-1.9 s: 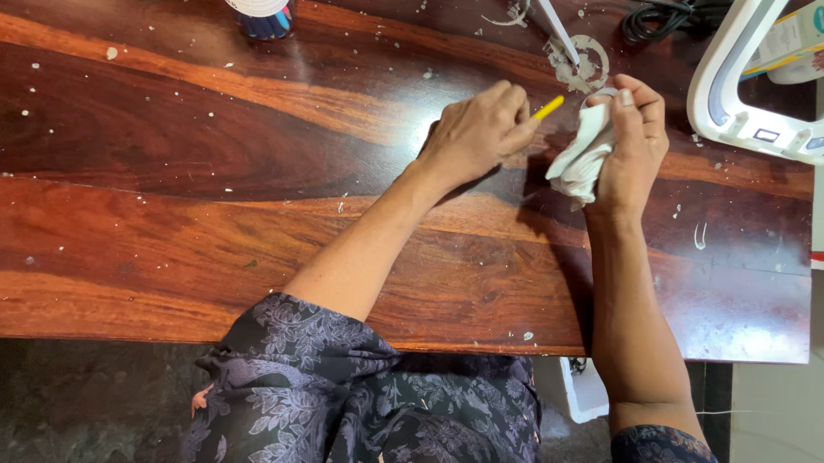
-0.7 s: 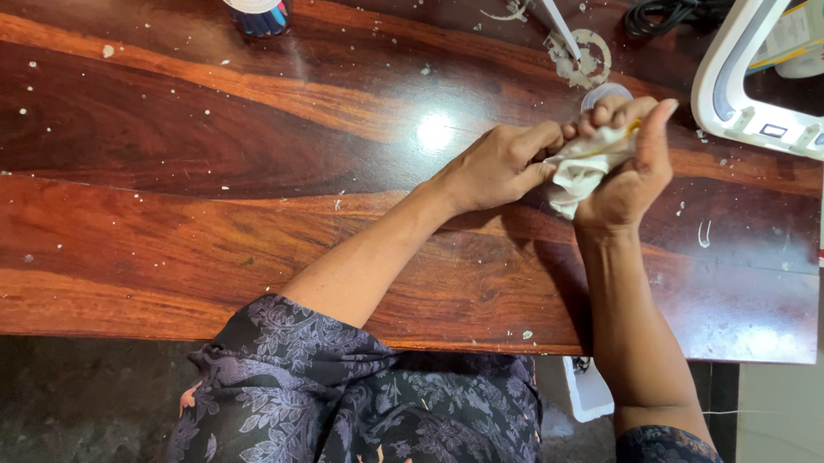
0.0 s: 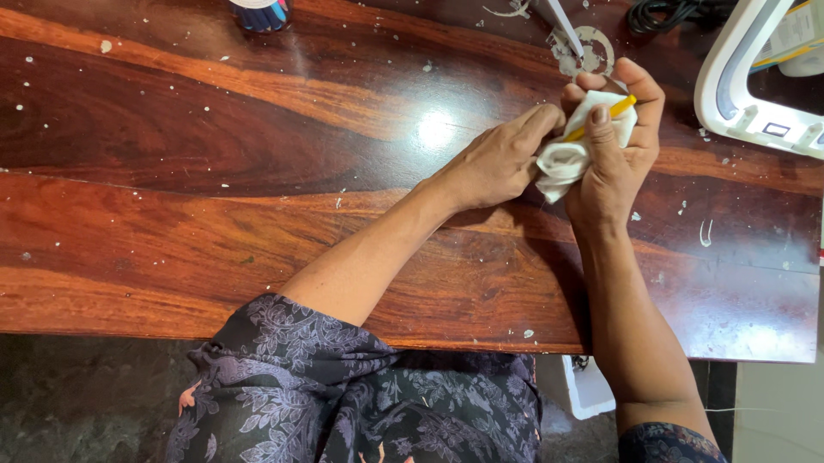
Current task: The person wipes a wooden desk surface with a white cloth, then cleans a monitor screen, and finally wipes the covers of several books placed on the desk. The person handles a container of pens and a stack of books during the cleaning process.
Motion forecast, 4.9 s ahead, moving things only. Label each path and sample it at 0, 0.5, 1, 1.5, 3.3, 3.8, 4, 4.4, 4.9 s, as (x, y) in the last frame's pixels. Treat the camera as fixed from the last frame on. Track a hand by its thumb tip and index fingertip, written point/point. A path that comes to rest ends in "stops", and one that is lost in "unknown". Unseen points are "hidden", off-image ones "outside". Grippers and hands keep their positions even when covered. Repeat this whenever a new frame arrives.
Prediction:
white cloth: (579, 148) (581, 151) (576, 149) (579, 155) (538, 86) (520, 96) (511, 101) (501, 107) (497, 186)
yellow pen: (595, 122) (599, 123) (582, 125) (586, 128) outside hidden hidden hidden hidden
red pen cap: hidden hidden hidden hidden (486, 155) (486, 155) (486, 155) (486, 155) (475, 139)
left hand: (541, 153)/(556, 134) (565, 136)/(549, 132) (561, 145)/(553, 135) (561, 155)/(552, 152) (482, 11)/(502, 40) (504, 34)/(510, 52) (506, 33)/(511, 48) (488, 21)/(491, 57) (503, 34)/(501, 62)
right hand: (598, 107)/(621, 70) (623, 100)/(625, 72) (601, 104)/(602, 70) (609, 111)/(612, 86) outside unknown

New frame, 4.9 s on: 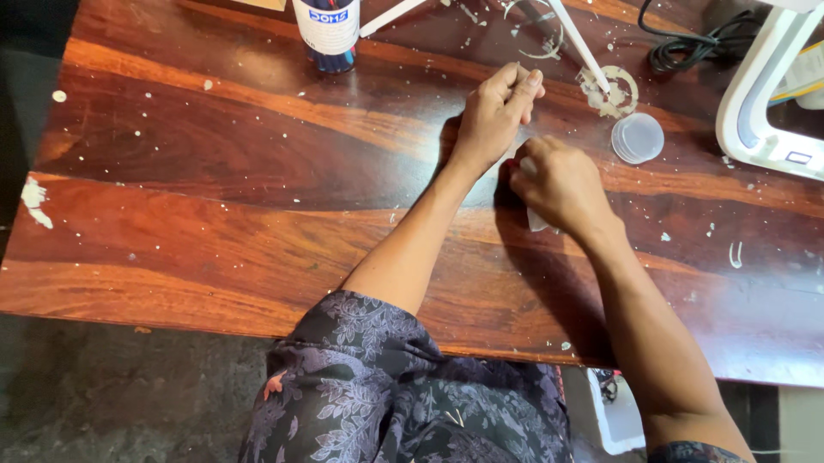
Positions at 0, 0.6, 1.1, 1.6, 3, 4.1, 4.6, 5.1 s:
white cloth: (536, 206) (553, 160) (588, 152) (613, 161) (560, 139) (555, 155) (554, 135) (553, 154)
red pen cap: (512, 165) (559, 97) (571, 83) hidden hidden hidden hidden hidden
left hand: (539, 74)/(537, 97) (535, 107)/(531, 107) (536, 110)/(533, 107) (537, 106)/(538, 101) (556, 134)/(562, 124) (566, 132)/(564, 135) (536, 109)/(550, 104) (553, 110)/(562, 123)
right hand: (521, 170)/(531, 160) (566, 109)/(570, 108) (608, 96)/(610, 83) (552, 110)/(563, 103) (567, 100)/(587, 60) (588, 96)/(587, 84) (549, 106)/(583, 59) (564, 95)/(564, 96)

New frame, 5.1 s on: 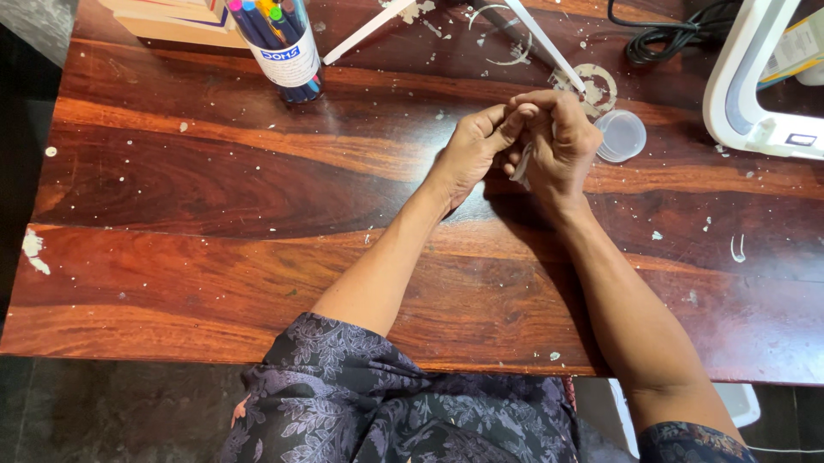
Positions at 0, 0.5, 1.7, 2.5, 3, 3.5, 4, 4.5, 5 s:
white cloth: (523, 162) (521, 165) (541, 140) (506, 155) (500, 154) stops
red pen cap: hidden hidden (530, 114) (509, 91) outside outside hidden hidden hidden
left hand: (520, 117)/(533, 129) (523, 122)/(521, 126) (517, 115)/(524, 130) (506, 101)/(502, 96) outside outside outside unknown
right hand: (528, 102)/(527, 103) (538, 91)/(539, 113) (581, 79)/(571, 71) (515, 99)/(529, 79) (498, 104)/(510, 88) stops

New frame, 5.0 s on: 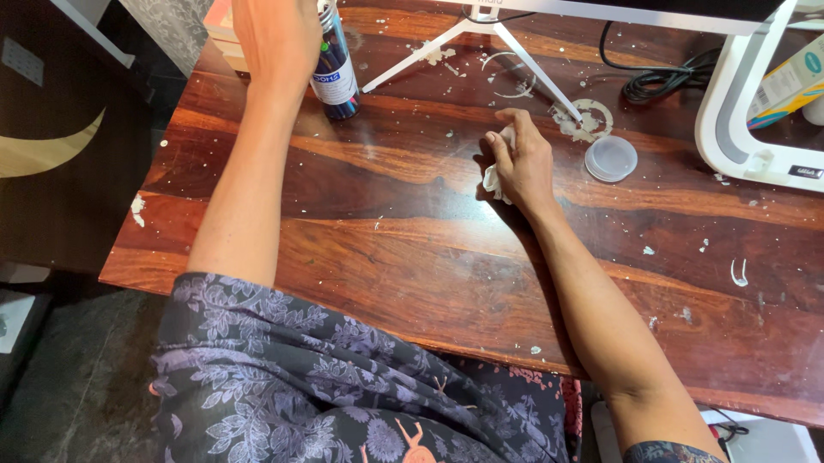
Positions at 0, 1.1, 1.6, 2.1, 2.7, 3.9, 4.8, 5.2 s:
white cloth: (494, 176) (491, 177) (489, 158) (591, 132) (573, 122) (519, 149) (505, 152) (468, 182)
clear jar of pens: (332, 67) (326, 64) (437, 103) (436, 98) stops
round translucent jar lid: (610, 158) (610, 158) (610, 158) (584, 145) (551, 128) (499, 152) (496, 148) (461, 150)
left hand: outside (365, 88)/(305, 47) (460, 141)/(415, 96) (462, 142)/(420, 95) (485, 164)/(474, 149) (487, 160)/(489, 166) (488, 154)/(481, 117) (453, 140)/(439, 97)
right hand: (489, 133)/(502, 116) (484, 137)/(495, 118) (472, 147)/(511, 107) (575, 124)/(608, 102) (562, 107)/(564, 89) (517, 120)/(509, 121) (492, 153)/(507, 98) (457, 180)/(465, 120)

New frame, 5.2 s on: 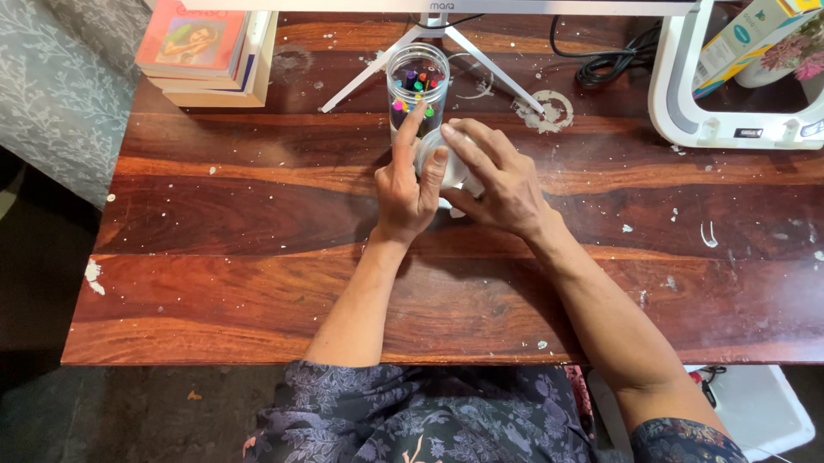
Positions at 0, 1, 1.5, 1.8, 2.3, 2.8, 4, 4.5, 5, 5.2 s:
white cloth: (456, 190) (496, 107) (487, 106) (485, 98) (477, 104) (487, 119) (514, 202) (477, 213) (469, 226) (510, 212)
clear jar of pens: (416, 98) (413, 98) (414, 105) (413, 108) (412, 110) (422, 110) (458, 161) (451, 150) (476, 157) (513, 147)
round translucent jar lid: (445, 159) (467, 42) (417, 65) (415, 69) (409, 69) (423, 73) (509, 162) (486, 138) (497, 142) (563, 113)
left hand: (437, 150)/(415, 108) (449, 138)/(390, 82) (448, 144)/(398, 83) (450, 143)/(399, 83) (452, 140)/(403, 81) (453, 147)/(403, 85) (465, 162)/(461, 122) (468, 161)/(426, 116) (478, 185)/(443, 123) (485, 198)/(453, 119)
right hand: (442, 189)/(446, 129) (451, 72)/(461, 8) (448, 99)/(411, 31) (447, 87)/(389, 46) (429, 105)/(401, 52) (433, 117)/(438, 58) (499, 174)/(515, 137) (463, 190)/(514, 111) (450, 198)/(466, 166) (501, 176)/(527, 140)

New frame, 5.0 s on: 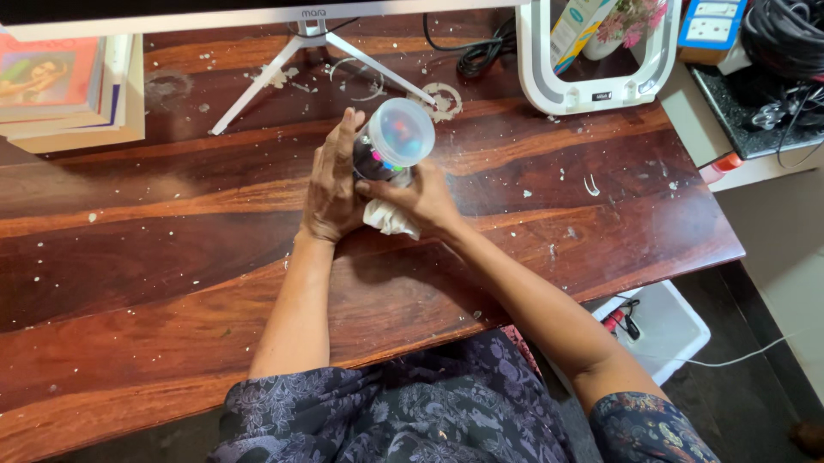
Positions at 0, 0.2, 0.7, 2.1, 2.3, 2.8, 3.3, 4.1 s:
white cloth: (390, 216) (425, 196) (636, 111) (603, 69) (599, 71) (616, 115) (545, 144) (535, 59)
clear jar of pens: (386, 147) (418, 133) (672, 46) (576, 55) (573, 55) (609, 25) stops
round translucent jar lid: (402, 131) (454, 98) (752, 28) hidden hidden hidden outside outside
left hand: (391, 175)/(346, 118) (400, 187)/(355, 114) (355, 147)/(328, 105) (356, 146)/(337, 113) (357, 146)/(338, 112) (355, 147)/(336, 112) (339, 129)/(330, 121) (333, 117)/(331, 124)
right hand: (367, 192)/(376, 159) (411, 164)/(427, 127) (649, 66)/(693, 39) (607, 43)/(636, 20) (599, 45)/(627, 28) (625, 110)/(658, 50) (551, 161)/(555, 135) (536, 70)/(532, 37)

